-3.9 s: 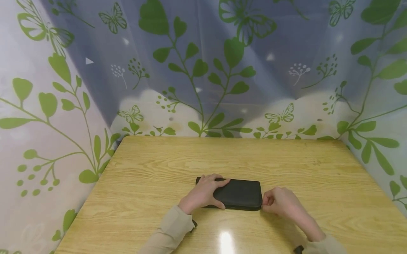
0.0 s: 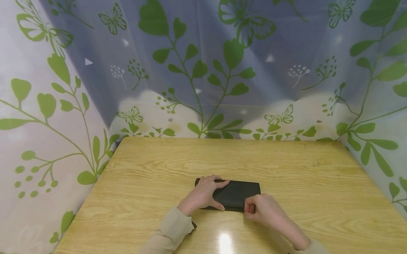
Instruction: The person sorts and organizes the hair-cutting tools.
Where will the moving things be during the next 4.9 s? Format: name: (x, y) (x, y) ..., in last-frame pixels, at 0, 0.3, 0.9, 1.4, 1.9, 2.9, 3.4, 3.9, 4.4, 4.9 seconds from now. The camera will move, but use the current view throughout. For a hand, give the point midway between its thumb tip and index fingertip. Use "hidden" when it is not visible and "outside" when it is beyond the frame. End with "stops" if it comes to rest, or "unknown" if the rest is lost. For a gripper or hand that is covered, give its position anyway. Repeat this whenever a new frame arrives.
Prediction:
right hand: (244, 209) (242, 209) (238, 209) (234, 209) (230, 208) (227, 207) (226, 206) (228, 206) (229, 202) (233, 191)

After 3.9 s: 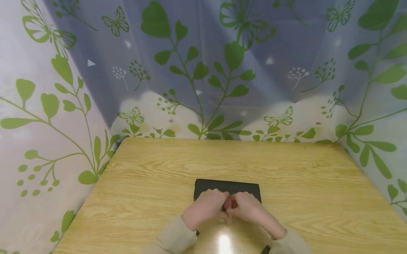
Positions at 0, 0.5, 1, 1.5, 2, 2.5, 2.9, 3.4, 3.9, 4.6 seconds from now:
left hand: (227, 208) (223, 204) (222, 208) (221, 207) (217, 207) (215, 207) (213, 207) (210, 207) (205, 206) (203, 205)
right hand: (228, 206) (228, 203) (232, 192) stops

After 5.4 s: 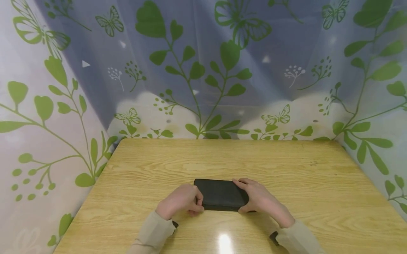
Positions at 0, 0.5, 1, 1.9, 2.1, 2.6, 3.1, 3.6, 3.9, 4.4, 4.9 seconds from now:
left hand: (200, 206) (198, 205) (197, 204) (191, 200) (191, 199) (189, 197) (189, 195) (188, 193) stops

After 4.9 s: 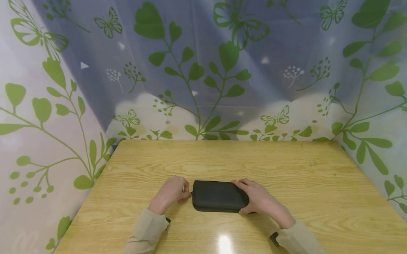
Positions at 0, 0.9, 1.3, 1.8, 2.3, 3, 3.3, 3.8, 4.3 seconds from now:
left hand: (189, 192) (189, 190) (190, 186) (190, 185) (190, 185) (190, 184) stops

